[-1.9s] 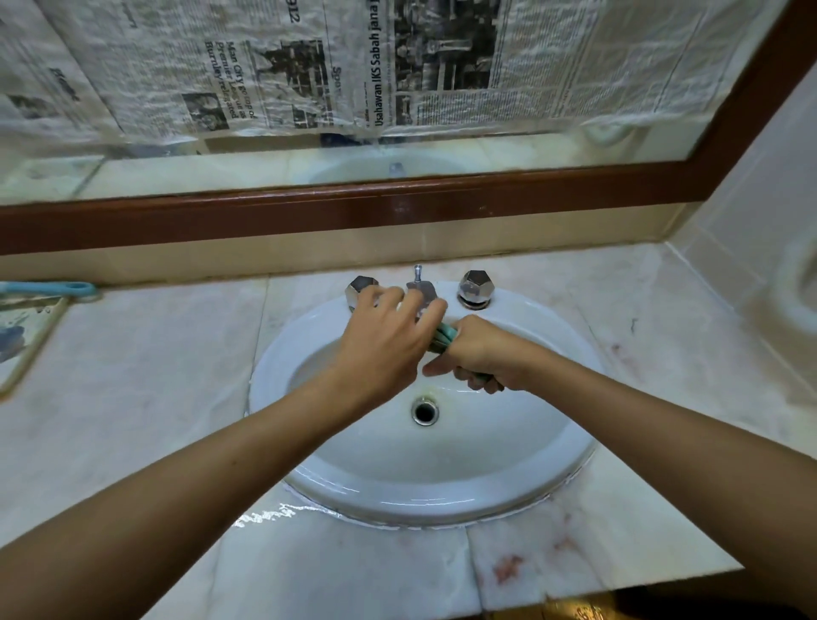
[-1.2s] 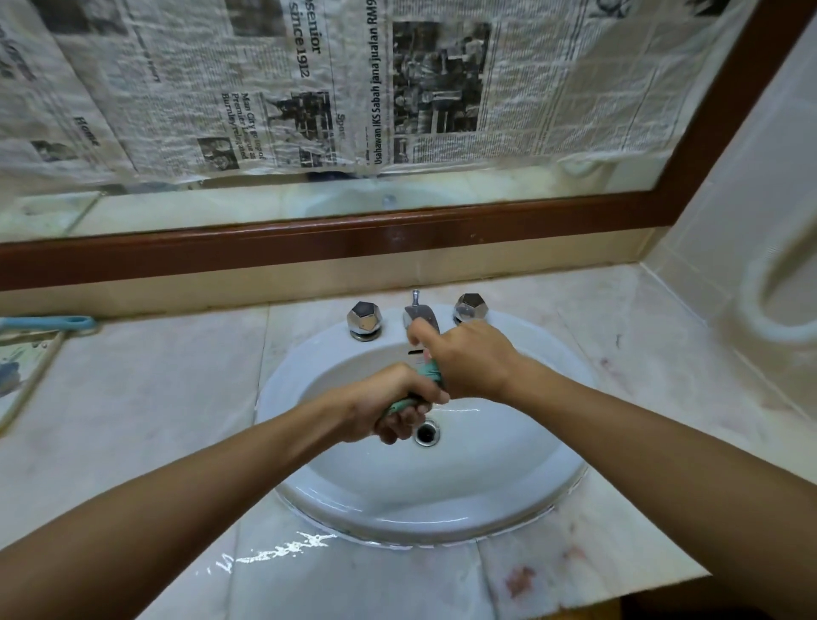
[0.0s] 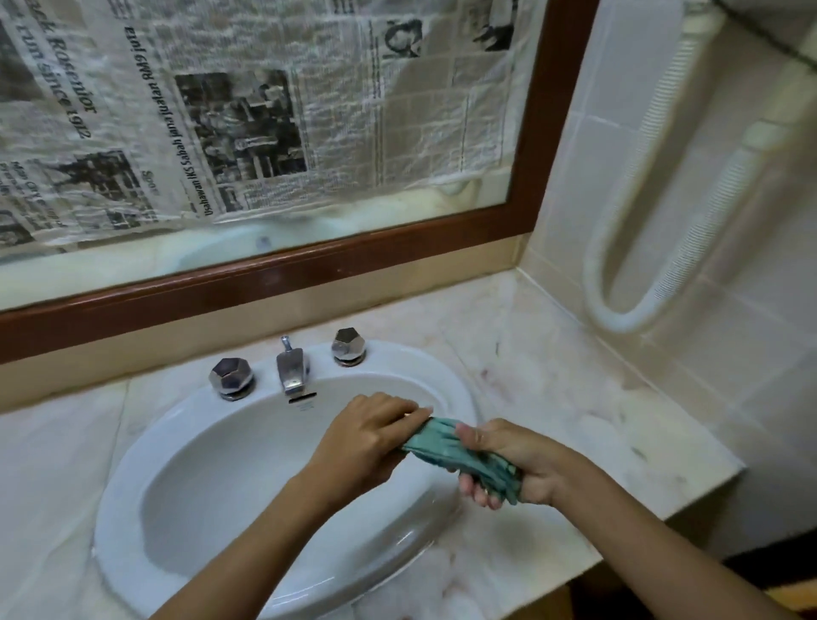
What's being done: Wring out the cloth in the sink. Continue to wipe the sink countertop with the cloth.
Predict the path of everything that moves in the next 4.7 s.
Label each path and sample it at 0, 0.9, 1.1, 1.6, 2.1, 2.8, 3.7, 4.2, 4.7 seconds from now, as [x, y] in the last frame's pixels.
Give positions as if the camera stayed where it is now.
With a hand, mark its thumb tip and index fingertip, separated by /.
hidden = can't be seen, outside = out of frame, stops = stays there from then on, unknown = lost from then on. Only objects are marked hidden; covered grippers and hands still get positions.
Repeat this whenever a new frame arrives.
green cleaning cloth: [453, 451] [545, 406] [551, 407] [543, 405] [549, 404] [559, 425] [641, 430] [600, 493] [530, 459]
left hand: [411, 433]/[427, 407] [471, 421]/[453, 398] [473, 422]/[454, 400] [472, 422]/[458, 400] [472, 421]/[458, 399] [474, 423]/[457, 400] [471, 424]/[459, 406] [461, 451]/[451, 423] [392, 514]/[396, 552]
right hand: [445, 431]/[450, 468] [554, 437]/[561, 417] [531, 413]/[527, 385] [549, 408]/[553, 402] [527, 419]/[513, 389] [532, 429]/[519, 405] [613, 418]/[609, 394] [571, 500]/[554, 459] [500, 461]/[495, 426]

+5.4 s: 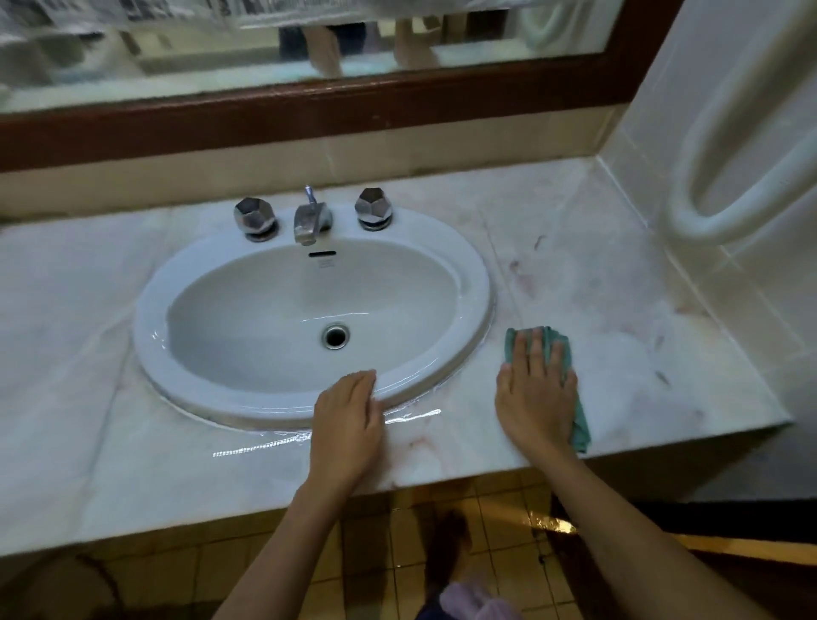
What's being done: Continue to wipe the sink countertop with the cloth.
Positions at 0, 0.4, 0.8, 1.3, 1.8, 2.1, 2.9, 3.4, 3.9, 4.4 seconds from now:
green cleaning cloth: [546, 384] [430, 457] [241, 502] [114, 407] outside [103, 318] outside outside outside outside
left hand: [374, 400]/[373, 382] [138, 538]/[157, 507] [70, 582]/[56, 527] outside outside outside outside outside outside outside
right hand: [509, 364]/[530, 329] [385, 436]/[423, 402] [176, 495]/[237, 440] [54, 416]/[89, 370] outside [69, 328]/[87, 301] outside outside outside outside

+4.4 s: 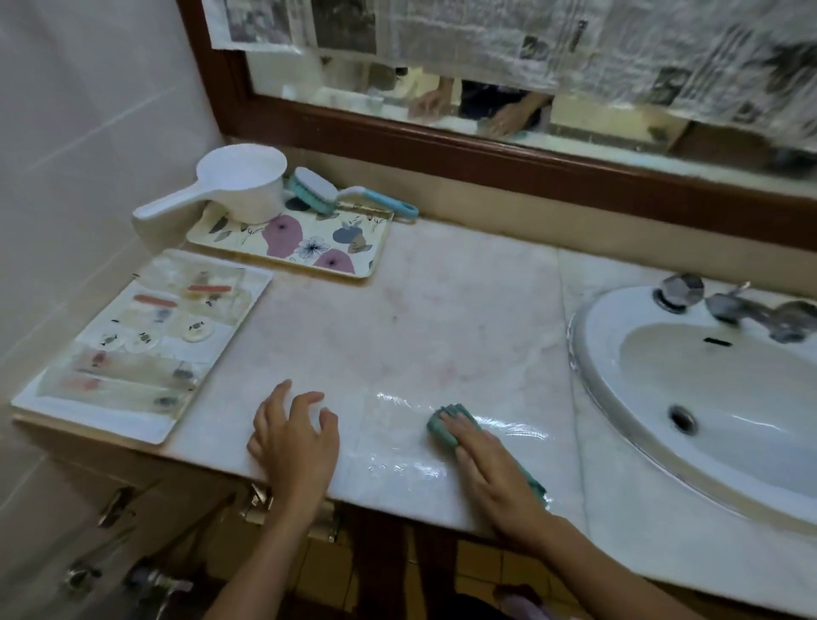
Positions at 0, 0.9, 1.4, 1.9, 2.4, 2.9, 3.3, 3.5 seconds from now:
green cleaning cloth: [483, 453] [516, 417] [519, 386] [551, 352] [435, 329] [615, 482] [670, 508] [793, 571]
left hand: [323, 415]/[323, 403] [518, 444]/[523, 426] [533, 402]/[532, 375] [571, 363]/[560, 336] [449, 341]/[441, 316] [641, 513]/[636, 458] [701, 518]/[653, 466] outside/[767, 517]
right hand: [456, 447]/[437, 418] [616, 417]/[613, 397] [706, 431]/[693, 453] [699, 437]/[697, 463] [704, 434]/[697, 457] [700, 430]/[689, 443] outside outside

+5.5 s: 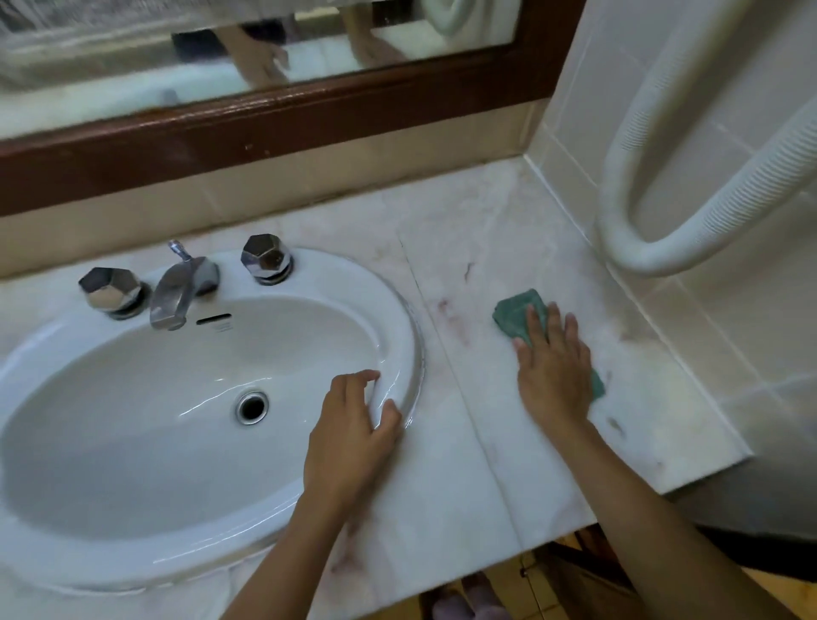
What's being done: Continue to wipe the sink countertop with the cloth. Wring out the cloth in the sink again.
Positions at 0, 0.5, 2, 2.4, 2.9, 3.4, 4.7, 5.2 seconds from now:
green cleaning cloth: [546, 343] [323, 453] [119, 466] [121, 371] [84, 410] [127, 307] [64, 373] [197, 378]
left hand: [387, 400]/[378, 375] [275, 480]/[295, 405] [85, 436]/[101, 413] [75, 380]/[72, 362] [143, 414]/[60, 416] [61, 349]/[74, 295] [116, 426]/[17, 432] [176, 406]/[168, 392]
right hand: [520, 340]/[532, 313] [332, 397]/[282, 414] [49, 555]/[90, 522] [127, 401]/[133, 389] [87, 378]/[141, 340] [121, 365]/[142, 352] [90, 348]/[51, 306] [211, 411]/[226, 375]

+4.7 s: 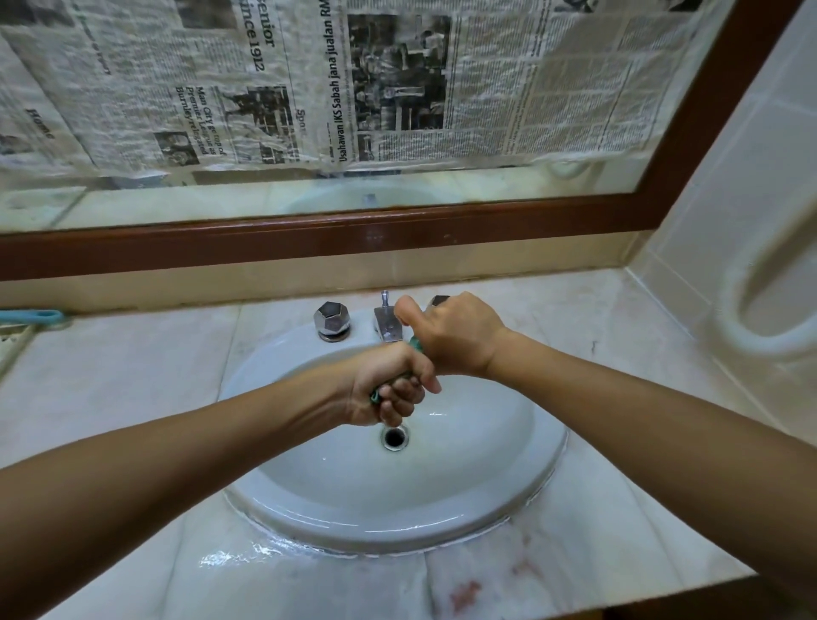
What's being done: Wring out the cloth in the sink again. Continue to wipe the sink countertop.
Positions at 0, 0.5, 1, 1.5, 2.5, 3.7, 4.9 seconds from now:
green cleaning cloth: [411, 350] [455, 376] [513, 431] [513, 448] [651, 430] [610, 402] [542, 542]
left hand: [429, 391]/[407, 376] [443, 392]/[437, 382] [472, 394]/[474, 378] [452, 404]/[475, 398] [561, 437]/[537, 399] [570, 429]/[541, 401] outside
right hand: [412, 340]/[410, 308] [460, 402]/[470, 379] [508, 397]/[483, 434] [527, 437]/[517, 441] [644, 438]/[632, 411] [595, 400]/[601, 383] [516, 552]/[541, 513]

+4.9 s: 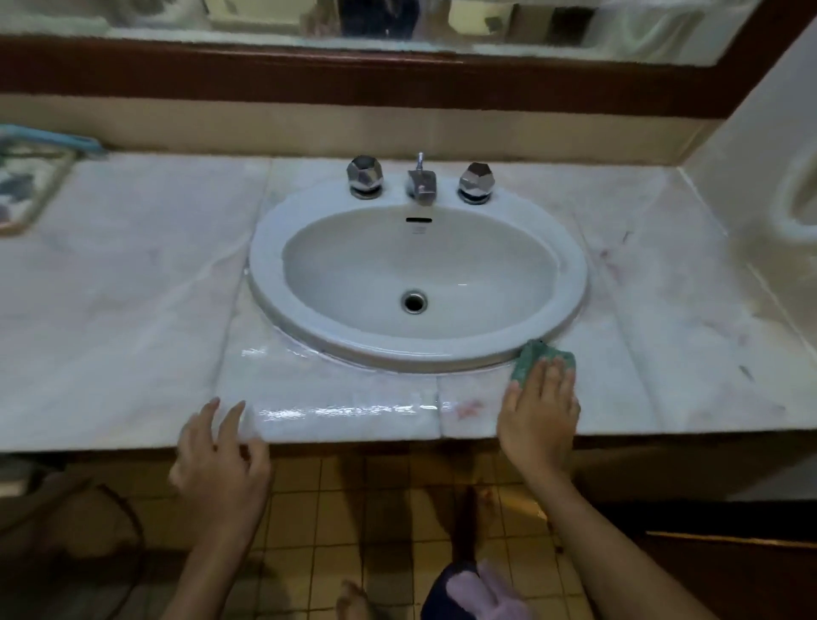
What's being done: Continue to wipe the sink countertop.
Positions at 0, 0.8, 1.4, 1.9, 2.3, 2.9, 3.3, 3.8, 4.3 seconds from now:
green cleaning cloth: [541, 381] [219, 305] [113, 347] [73, 279] [93, 265] [101, 336] [67, 353] [178, 361] [173, 274]
left hand: [255, 440]/[244, 412] [42, 403]/[52, 380] outside outside outside outside outside [173, 335]/[179, 303] [195, 264]/[190, 240]
right hand: [517, 384]/[544, 362] [190, 311]/[202, 281] [87, 374]/[73, 348] [44, 286]/[58, 257] [78, 277]/[71, 257] [102, 356]/[83, 334] [33, 373]/[46, 330] [216, 322]/[224, 304] [336, 295]/[360, 298]

